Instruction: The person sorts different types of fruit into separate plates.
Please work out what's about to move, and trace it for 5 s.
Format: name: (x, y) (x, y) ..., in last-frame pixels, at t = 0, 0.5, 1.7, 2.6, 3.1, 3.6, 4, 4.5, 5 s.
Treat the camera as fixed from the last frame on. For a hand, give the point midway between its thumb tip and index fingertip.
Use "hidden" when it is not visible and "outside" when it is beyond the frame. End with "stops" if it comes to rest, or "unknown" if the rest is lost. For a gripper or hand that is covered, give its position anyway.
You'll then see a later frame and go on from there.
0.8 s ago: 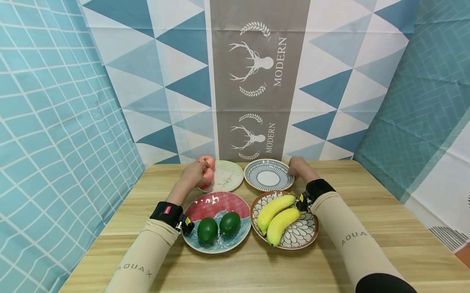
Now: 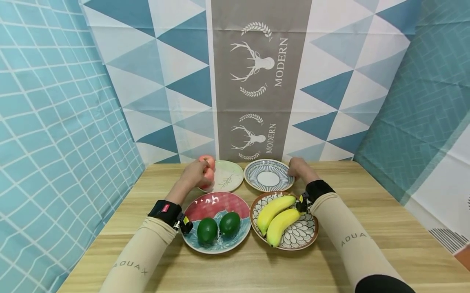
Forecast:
red apple: (206, 177) (207, 177) (238, 164) (267, 166) (273, 171) (277, 177) stops
left hand: (205, 175) (206, 175) (236, 164) (267, 166) (274, 170) (278, 175) (279, 175) (278, 175) (274, 172)

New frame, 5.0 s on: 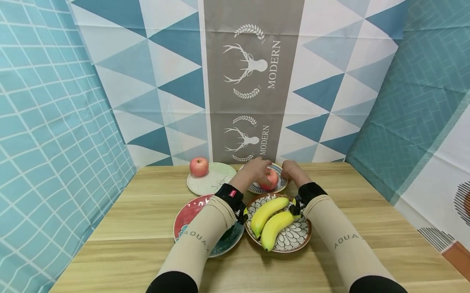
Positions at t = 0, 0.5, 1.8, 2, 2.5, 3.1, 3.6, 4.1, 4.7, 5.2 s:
red apple: (199, 167) (199, 167) hidden hidden (202, 166) (201, 167) (202, 167) (202, 166) (206, 163) (214, 160)
left hand: (268, 174) (260, 171) (219, 160) (213, 161) (203, 163) (199, 163) (200, 163) (200, 164) (204, 162) (212, 160)

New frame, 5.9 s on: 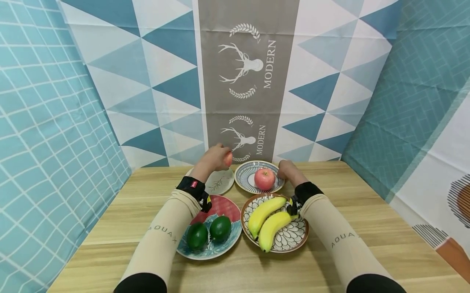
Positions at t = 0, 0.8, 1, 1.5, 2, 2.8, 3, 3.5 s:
red apple: (227, 160) (238, 164) (242, 165) (245, 168) (246, 171) (250, 174) stops
left hand: (225, 159) (238, 164) (240, 165) (246, 169) (247, 171) stops

